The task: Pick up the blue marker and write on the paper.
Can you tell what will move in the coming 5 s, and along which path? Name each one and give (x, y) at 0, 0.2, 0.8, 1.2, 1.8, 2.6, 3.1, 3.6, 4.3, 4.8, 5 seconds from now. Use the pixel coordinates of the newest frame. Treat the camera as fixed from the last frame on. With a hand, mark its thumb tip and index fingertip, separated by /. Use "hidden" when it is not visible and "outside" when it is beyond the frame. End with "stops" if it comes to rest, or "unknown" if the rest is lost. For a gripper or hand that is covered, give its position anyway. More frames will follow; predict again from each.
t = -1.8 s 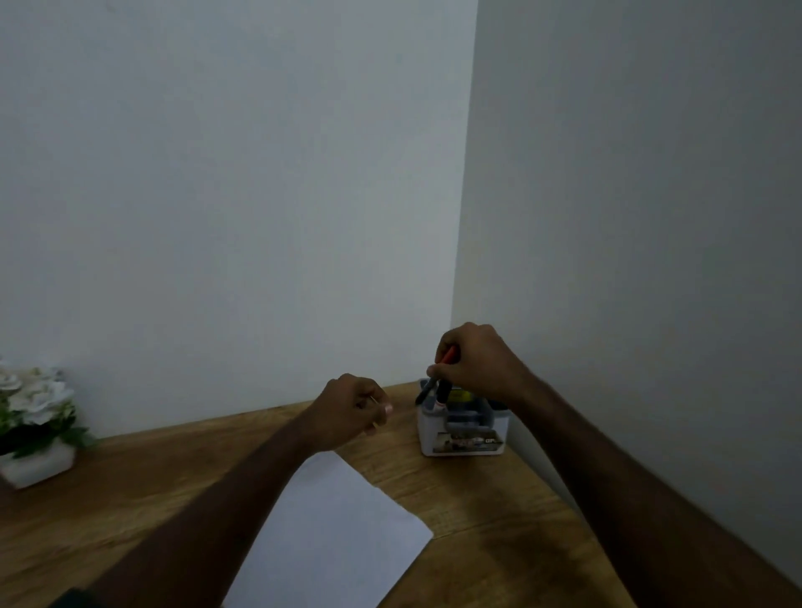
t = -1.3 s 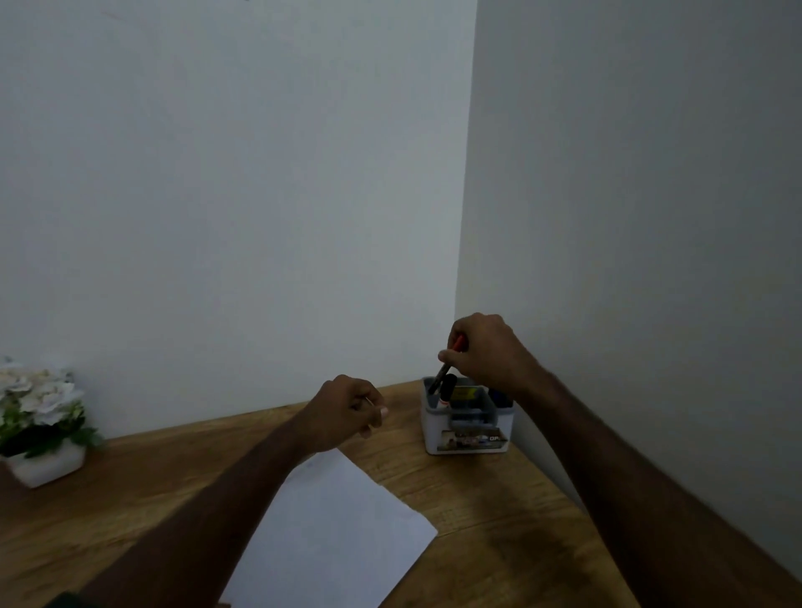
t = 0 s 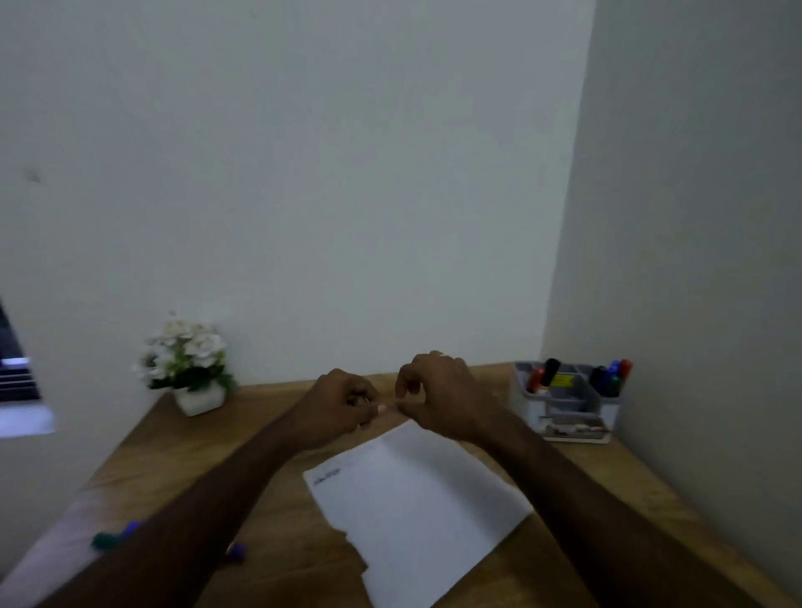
blue marker: (231, 552) (231, 552) (153, 526) (266, 432) (353, 424) (388, 408) (393, 423) stops
blue marker cap: (132, 529) (135, 527) (144, 523) (251, 427) (339, 419) (320, 449) stops
left hand: (381, 408)/(380, 413) (280, 439)/(274, 450) (172, 493)/(176, 494) (271, 426)/(274, 436) (344, 421)/(350, 417) (349, 462)/(346, 433) stops
right hand: (394, 401)/(398, 397) (294, 460)/(298, 460) (175, 521)/(191, 508) (295, 444)/(290, 431) (346, 430)/(349, 418) (381, 393)/(378, 421) (381, 442)/(388, 449) (375, 440)/(385, 445) stops

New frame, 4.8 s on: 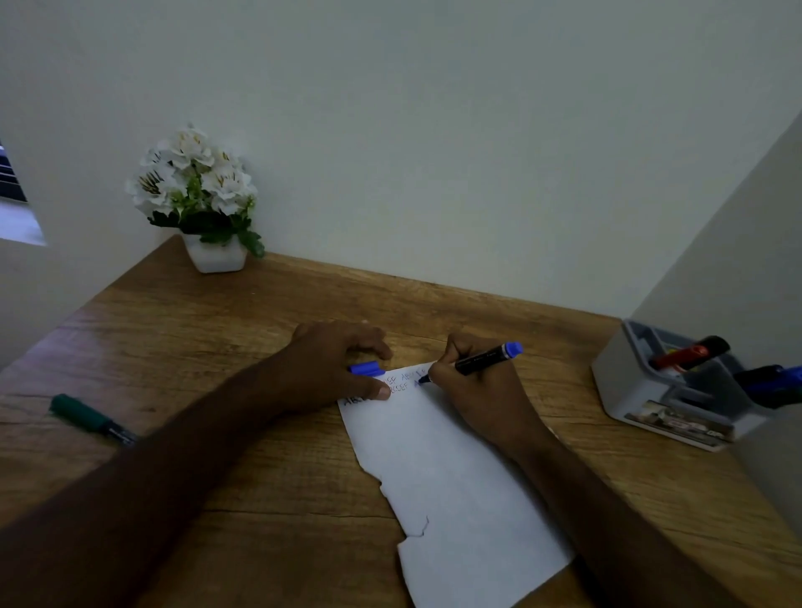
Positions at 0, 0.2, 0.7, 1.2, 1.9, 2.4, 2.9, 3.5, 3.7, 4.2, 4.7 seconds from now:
blue marker: (472, 364) (475, 361) (474, 362) (480, 361) (481, 360) (494, 351) (484, 359) (487, 358) (488, 356) (489, 358) (499, 354)
right hand: (432, 369)/(451, 382) (433, 368)/(454, 380) (435, 370)/(454, 382) (442, 366)/(462, 377) (443, 366)/(464, 377) (455, 354)/(477, 369) (447, 365)/(470, 378) (450, 366)/(466, 377) (451, 361)/(471, 374) (451, 364)/(474, 374) (459, 358)/(482, 371)

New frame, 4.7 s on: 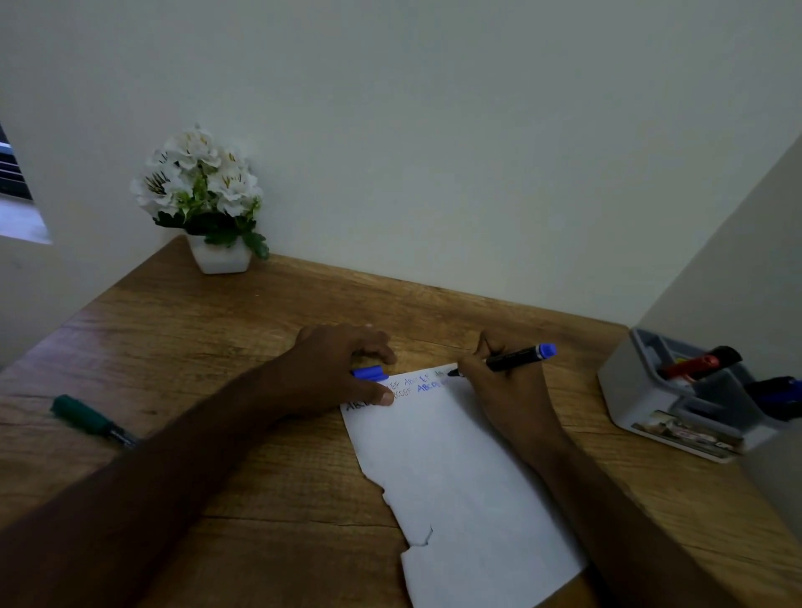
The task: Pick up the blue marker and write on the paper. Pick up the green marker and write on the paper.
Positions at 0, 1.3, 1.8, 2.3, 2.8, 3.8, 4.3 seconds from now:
blue marker: (505, 361) (475, 369) (474, 363) (477, 365) (506, 306) (717, 315) (674, 353)
blue marker cap: (368, 374) (406, 358) (412, 366) (412, 365) (462, 344) (779, 288) (683, 346)
left hand: (393, 395)/(396, 356) (413, 370)/(424, 350) (420, 372)/(424, 364) (424, 375)/(426, 365) (458, 377)/(444, 357) (621, 365)/(594, 362) (625, 353)/(607, 352)
right hand: (465, 364)/(487, 377) (460, 367)/(460, 370) (466, 355)/(473, 370) (463, 364)/(472, 371) (489, 330)/(477, 321) (740, 294)/(771, 297) (690, 323)/(706, 328)

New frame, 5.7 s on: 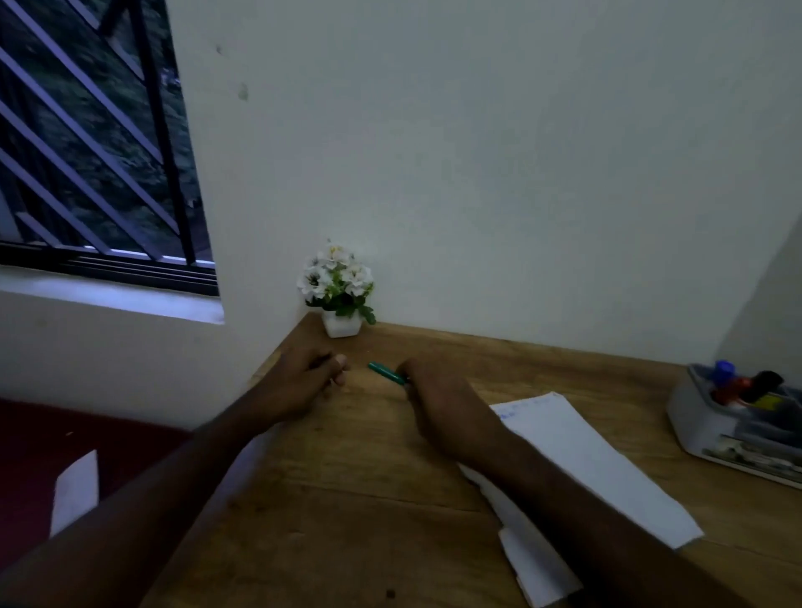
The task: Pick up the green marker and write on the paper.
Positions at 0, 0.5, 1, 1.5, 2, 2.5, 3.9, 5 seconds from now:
green marker: (403, 380) (528, 393) (540, 400) (580, 394) (584, 392) (579, 393) (583, 392) (589, 392)
green marker cap: (385, 371) (510, 386) (500, 388) (493, 402) stops
left hand: (341, 356)/(348, 371) (515, 394)/(521, 385) (501, 388)/(494, 391) (499, 411)/(493, 386) stops
right hand: (404, 386)/(392, 376) (526, 409)/(532, 400) (571, 390)/(548, 371) (546, 393)/(548, 394) (547, 401)/(562, 407) (546, 398)/(563, 406) (549, 399)/(567, 405) (551, 398)/(569, 402)

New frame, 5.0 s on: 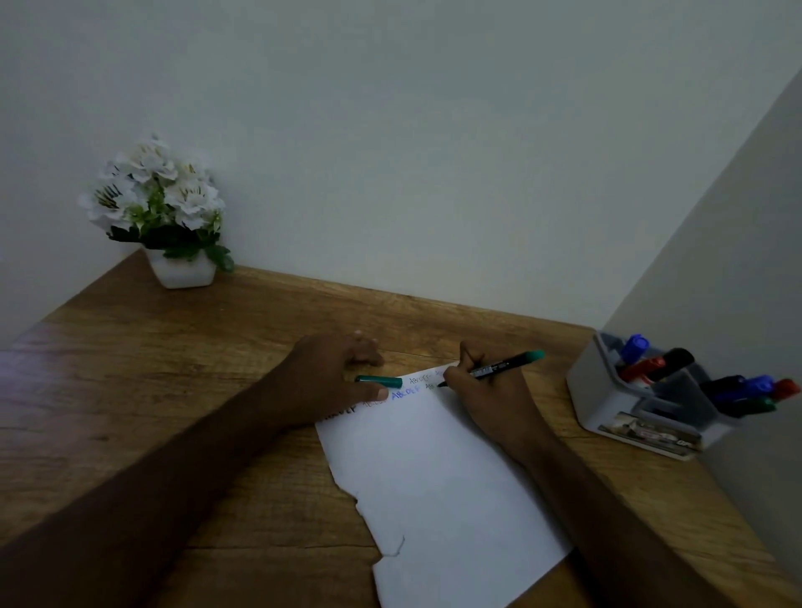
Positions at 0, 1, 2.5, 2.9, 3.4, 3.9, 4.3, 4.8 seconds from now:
green marker: (494, 369) (496, 366) (521, 358) (492, 367) (480, 369) (454, 366) (461, 362) (510, 314)
green marker cap: (381, 381) (381, 380) (381, 378) (390, 352) (401, 362) (401, 362) (411, 364) (459, 337)
left hand: (389, 395)/(386, 357) (390, 392)/(387, 357) (387, 390)/(390, 363) (388, 351)/(399, 344) (400, 358)/(411, 358) (403, 361)/(415, 359) (420, 361)/(422, 364) (425, 361)/(424, 355)
right hand: (451, 374)/(471, 381) (453, 372)/(478, 384) (471, 353)/(484, 365) (449, 360)/(454, 370) (435, 367)/(450, 368) (440, 363)/(442, 367) (442, 355)/(454, 368) (475, 325)/(465, 321)

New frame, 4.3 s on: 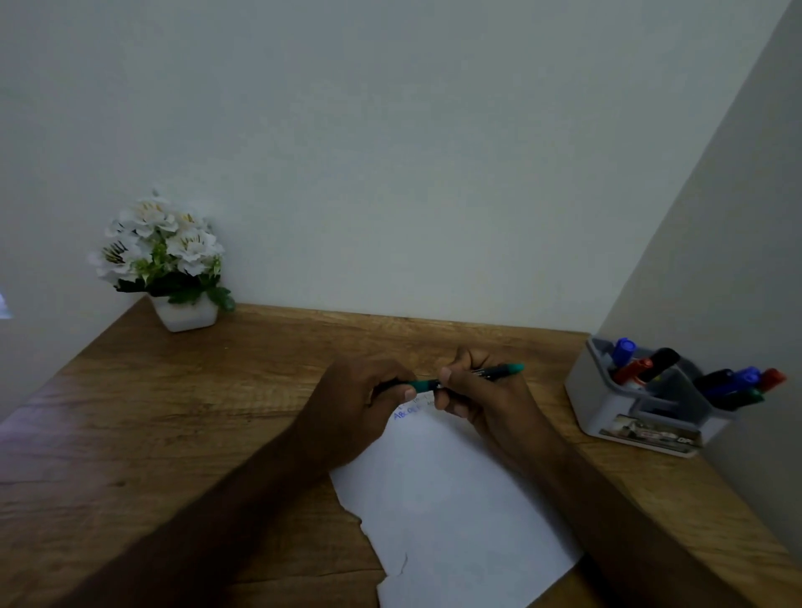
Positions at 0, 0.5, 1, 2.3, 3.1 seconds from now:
green marker: (456, 380) (499, 330) (690, 291) hidden (651, 350)
green marker cap: (409, 386) (453, 356) (745, 281) hidden (657, 341)
left hand: (417, 382)/(420, 385) (423, 382)/(421, 376) (552, 341)/(537, 356) (530, 369)/(530, 374) (410, 462)/(395, 414)
right hand: (439, 375)/(451, 387) (467, 343)/(458, 340) (692, 274)/(695, 275) (605, 326)/(601, 337) (471, 425)/(461, 408)

